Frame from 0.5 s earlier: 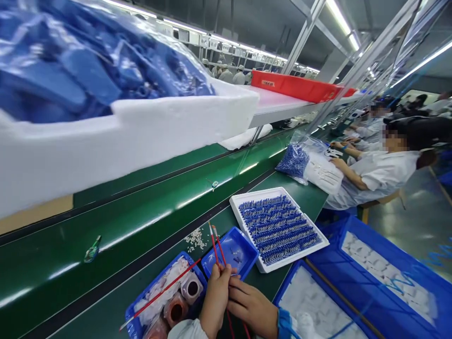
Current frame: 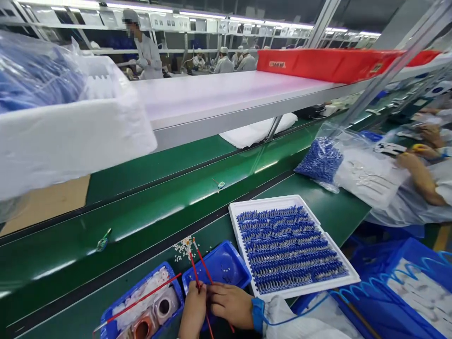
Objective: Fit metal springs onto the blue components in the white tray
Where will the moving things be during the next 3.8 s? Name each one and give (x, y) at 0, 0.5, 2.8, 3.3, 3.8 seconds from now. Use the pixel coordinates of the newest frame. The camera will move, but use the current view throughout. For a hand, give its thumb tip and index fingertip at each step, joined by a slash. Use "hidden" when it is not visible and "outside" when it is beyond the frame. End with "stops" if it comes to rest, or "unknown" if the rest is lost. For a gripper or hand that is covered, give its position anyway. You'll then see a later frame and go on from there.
white tray of blue components: (290, 246) (290, 246) (276, 220) (267, 231) (287, 237)
right hand: (211, 311)/(210, 309) (224, 314)/(214, 313) (331, 224)/(328, 227) unknown

